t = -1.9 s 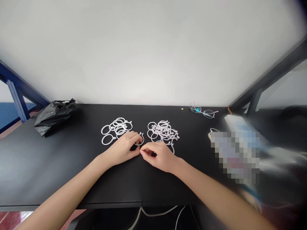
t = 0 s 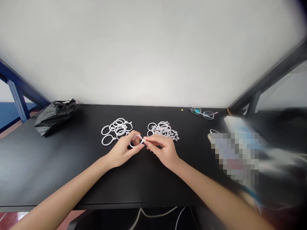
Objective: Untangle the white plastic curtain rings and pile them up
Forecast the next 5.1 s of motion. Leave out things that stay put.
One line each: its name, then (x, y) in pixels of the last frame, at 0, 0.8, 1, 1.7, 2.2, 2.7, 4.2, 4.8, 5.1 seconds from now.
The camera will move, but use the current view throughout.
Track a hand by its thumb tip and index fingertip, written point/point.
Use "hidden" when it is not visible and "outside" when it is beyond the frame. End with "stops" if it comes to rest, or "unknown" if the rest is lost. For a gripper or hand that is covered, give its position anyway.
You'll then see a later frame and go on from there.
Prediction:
white plastic curtain ring: (136, 141) (135, 141) (135, 140) (136, 140) (121, 131) (118, 130) hidden hidden hidden
left hand: (143, 144)/(140, 141) (141, 141)/(140, 141) (142, 141)/(140, 142) (143, 144)/(142, 138) (131, 129)/(128, 123) (125, 129)/(121, 125) (137, 140)/(139, 142) (144, 150)/(149, 145) (144, 150)/(146, 150)
right hand: (145, 143)/(142, 140) (146, 142)/(143, 143) (147, 142)/(143, 143) (147, 143)/(144, 141) (148, 142)/(144, 141) (149, 142)/(144, 142) (156, 139)/(147, 132) (157, 138)/(146, 135) (157, 138)/(146, 135)

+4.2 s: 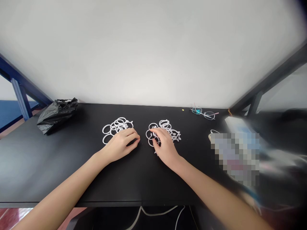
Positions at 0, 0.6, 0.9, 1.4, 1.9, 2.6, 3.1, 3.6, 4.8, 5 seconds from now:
white plastic curtain ring: (153, 142) (152, 143) (149, 145) (144, 147) (146, 138) (139, 138) (136, 143) stops
left hand: (138, 139)/(140, 141) (145, 150)/(150, 144) (145, 150)/(146, 149) (146, 152)/(140, 149) (141, 140)/(141, 146) (143, 144)/(145, 133) (144, 146)/(141, 143) (142, 144)/(141, 143) (144, 148)/(141, 141) (144, 150)/(141, 140)
right hand: (156, 138)/(148, 131) (158, 138)/(147, 134) (158, 137)/(147, 134) (156, 136)/(148, 134) (152, 137)/(147, 134) (147, 142)/(144, 141) (146, 146)/(141, 144) (149, 142)/(143, 143) (147, 144)/(142, 143) (147, 144)/(142, 144)

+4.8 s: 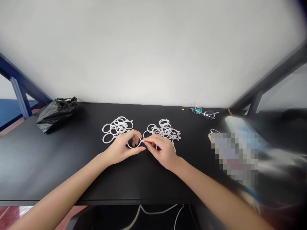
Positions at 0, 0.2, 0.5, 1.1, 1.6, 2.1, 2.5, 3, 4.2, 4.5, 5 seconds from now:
white plastic curtain ring: (134, 142) (134, 142) (133, 143) (133, 143) (118, 129) (118, 129) (118, 129) (118, 128) hidden hidden hidden
white plastic curtain ring: (148, 135) (148, 135) (148, 135) (148, 135) (148, 135) (148, 135) (148, 135) (148, 136) (139, 136) (137, 138) (137, 138)
left hand: (144, 147)/(141, 140) (143, 149)/(141, 140) (142, 146)/(139, 144) (142, 144)/(139, 141) (128, 131)/(125, 125) (127, 131)/(124, 125) (126, 131)/(124, 124) (127, 130)/(125, 123) (139, 140)/(136, 142) (139, 142)/(138, 141) (142, 143)/(143, 133)
right hand: (147, 143)/(142, 142) (146, 143)/(141, 143) (146, 144)/(141, 145) (147, 143)/(143, 144) (149, 140)/(144, 142) (149, 140)/(144, 142) (149, 140)/(145, 142) (151, 143)/(148, 144) (149, 140)/(146, 137) (149, 140)/(147, 139) (149, 140)/(144, 138)

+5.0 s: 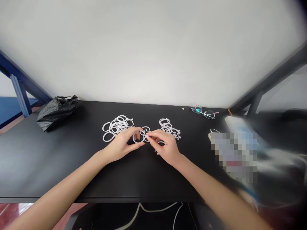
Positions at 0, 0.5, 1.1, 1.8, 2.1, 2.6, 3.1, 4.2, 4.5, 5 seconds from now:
white plastic curtain ring: (138, 137) (137, 136) (137, 136) (117, 122) (116, 123) hidden hidden hidden hidden hidden
right hand: (149, 138)/(145, 136) (150, 139)/(143, 134) (151, 139)/(143, 137) (148, 141)/(144, 138) (149, 139)/(145, 138) (149, 139)/(145, 139) (147, 142)/(144, 141) (146, 141)/(143, 144) (146, 142)/(143, 145) (146, 143)/(143, 146)

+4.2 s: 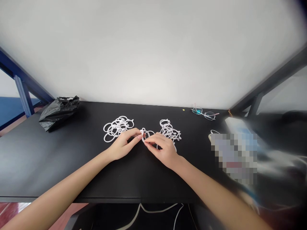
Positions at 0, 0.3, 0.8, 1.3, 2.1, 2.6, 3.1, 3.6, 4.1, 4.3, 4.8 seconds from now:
white plastic curtain ring: (143, 135) (143, 136) (144, 138) (142, 140) (145, 140) stops
right hand: (147, 142)/(144, 144) (147, 142)/(144, 146) (147, 144)/(143, 147) (145, 145)/(143, 148) (140, 151)/(143, 132) (141, 149)/(142, 138) (141, 151)/(142, 138) (141, 152)/(141, 137) (140, 152)/(142, 139) (141, 150)/(142, 137) (142, 150)/(143, 137)

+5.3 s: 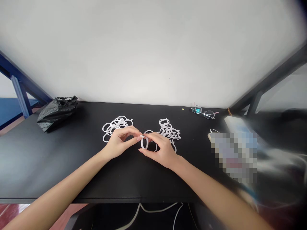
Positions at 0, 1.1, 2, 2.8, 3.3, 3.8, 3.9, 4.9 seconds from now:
white plastic curtain ring: (144, 142) (123, 128) (123, 126) (136, 127) stops
white plastic curtain ring: (149, 135) (149, 135) (149, 135) (149, 135) (149, 137) (145, 139) (144, 140) (137, 139)
left hand: (141, 138)/(142, 137) (128, 127)/(128, 125) (125, 125)/(125, 127) (126, 126)/(125, 129) (127, 126)/(125, 130) (141, 143)/(142, 141) (141, 142)/(140, 143) (141, 142)/(141, 135)
right hand: (140, 149)/(142, 136) (143, 147)/(143, 134) (143, 146)/(143, 135) (147, 141)/(145, 137) (150, 139)/(146, 140) (147, 141)/(143, 142) stops

